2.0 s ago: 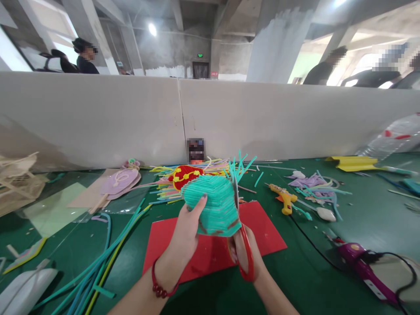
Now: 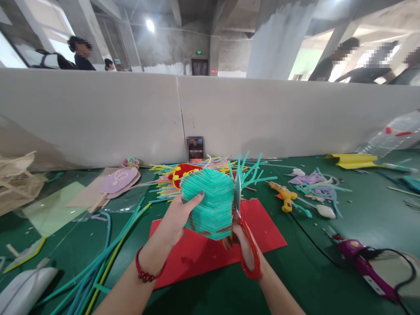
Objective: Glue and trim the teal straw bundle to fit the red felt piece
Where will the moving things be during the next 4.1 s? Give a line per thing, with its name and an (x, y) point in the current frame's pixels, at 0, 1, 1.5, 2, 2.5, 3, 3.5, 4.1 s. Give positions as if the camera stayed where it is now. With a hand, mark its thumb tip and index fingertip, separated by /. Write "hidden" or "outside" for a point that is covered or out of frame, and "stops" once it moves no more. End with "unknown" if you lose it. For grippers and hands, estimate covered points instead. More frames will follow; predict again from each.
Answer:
teal straw panel: (210, 203) (207, 202) (201, 201) (195, 203) (193, 206) (190, 207) stops
red-handled scissors: (240, 222) (237, 221) (233, 222) (232, 225) (231, 226) stops
bunch of teal straw ends: (246, 173) (234, 170) (233, 192) (233, 193) (232, 194) (231, 195) stops
left hand: (207, 192)/(206, 187) (206, 192)/(205, 187) (200, 190)/(200, 187) (194, 190)/(195, 184) (194, 194)/(195, 187) (191, 196)/(192, 188) (190, 196)/(192, 189) (189, 196)/(191, 192)
right hand: (228, 221)/(228, 235) (229, 219)/(229, 234) (225, 219)/(228, 235) (223, 223)/(224, 236) (221, 223)/(223, 235) (220, 224)/(221, 237) (219, 222)/(225, 236) (216, 223)/(225, 238)

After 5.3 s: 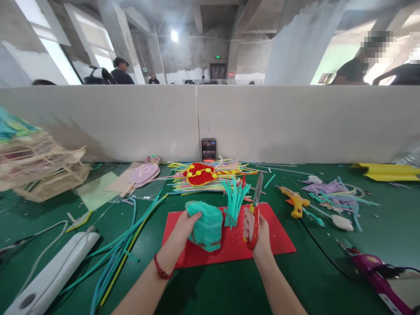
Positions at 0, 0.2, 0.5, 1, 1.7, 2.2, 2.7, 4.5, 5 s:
teal straw panel: (205, 224) (203, 228) (202, 223) (202, 223) (202, 223) (202, 223) (205, 228) (233, 205) (222, 205)
red-handled scissors: (255, 214) (256, 213) (258, 213) (270, 215) (292, 218) (278, 213) (263, 213) (270, 212) (260, 215)
bunch of teal straw ends: (234, 199) (234, 199) (236, 201) (238, 197) (268, 166) (254, 179) stops
left hand: (203, 209)/(202, 205) (193, 216)/(181, 202) (227, 227)/(229, 218) (234, 220)/(239, 215) (264, 188)/(262, 177) (235, 203)/(238, 199) (192, 213)/(193, 204) (239, 231)/(242, 212) (230, 210)/(223, 197)

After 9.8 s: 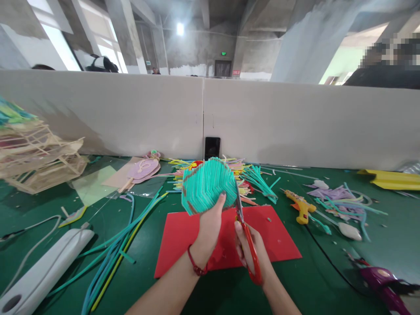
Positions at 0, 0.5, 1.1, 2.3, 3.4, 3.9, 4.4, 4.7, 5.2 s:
teal straw panel: (209, 186) (208, 183) (210, 182) (211, 183) (217, 185) (217, 186) (217, 186) (216, 186) (223, 190)
red-handled scissors: (243, 224) (242, 223) (242, 221) (244, 220) (248, 219) (248, 219) (248, 219) (249, 218) (253, 217)
left hand: (222, 191)/(216, 184) (221, 189)/(213, 182) (225, 191)/(216, 180) (225, 191)/(217, 180) (231, 197)/(227, 186) (231, 198)/(230, 190) (231, 197)/(227, 186) (231, 197)/(227, 185) (237, 200)/(231, 182)
right hand: (234, 221)/(237, 237) (237, 221)/(235, 237) (239, 219)/(235, 236) (238, 220)/(237, 236) (244, 216)/(238, 232) (245, 218)/(239, 235) (242, 219)/(241, 237) (243, 217)/(241, 234) (250, 216)/(241, 231)

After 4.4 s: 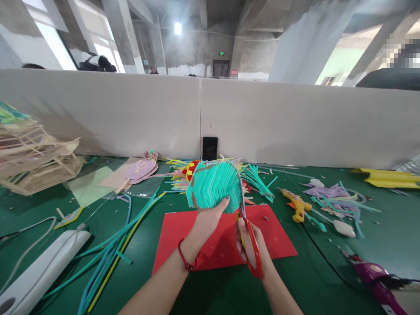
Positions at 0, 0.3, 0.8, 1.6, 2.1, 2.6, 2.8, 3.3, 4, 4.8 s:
teal straw panel: (214, 186) (213, 186) (219, 190) (221, 191) (220, 192) (221, 190) (219, 190) (221, 191) (222, 193) (218, 189)
left hand: (228, 196)/(224, 186) (228, 197)/(224, 185) (234, 200)/(228, 182) (233, 203)/(226, 185) (235, 203)/(226, 184) (233, 198)/(227, 183) (231, 196)/(224, 181) (231, 199)/(225, 180) (232, 201)/(226, 183) (220, 187)/(218, 182)
right hand: (238, 218)/(238, 236) (240, 217)/(238, 233) (246, 215)/(238, 230) (248, 214)/(237, 226) (246, 215)/(239, 231) (242, 214)/(239, 230) (248, 213)/(237, 229) (247, 214)/(237, 228) (248, 213)/(239, 226) (242, 214)/(236, 229)

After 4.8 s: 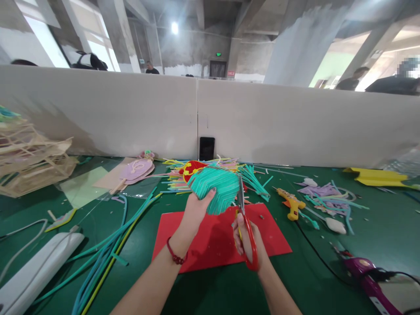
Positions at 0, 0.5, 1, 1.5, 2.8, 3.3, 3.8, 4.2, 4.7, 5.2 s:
teal straw panel: (215, 188) (216, 189) (217, 190) (216, 189) (215, 189) (215, 190) (212, 189) (207, 187) (204, 189) (204, 191)
red-handled scissors: (243, 214) (244, 215) (244, 214) (243, 214) (242, 216) (243, 218) (240, 218) (237, 218) stops
left hand: (217, 187)/(215, 181) (218, 189)/(215, 180) (219, 190)/(217, 183) (217, 191)/(213, 177) (212, 187)/(210, 182) (211, 189)/(209, 183) (210, 187)/(208, 182) (204, 184)/(203, 180) (202, 185)/(201, 181) (204, 188)/(202, 183)
right hand: (238, 213)/(233, 228) (243, 214)/(231, 225) (243, 213)/(232, 224) (242, 213)/(232, 226) (240, 216)/(229, 226) (240, 216)/(232, 228) (236, 218)/(231, 232) (233, 220)/(227, 231) stops

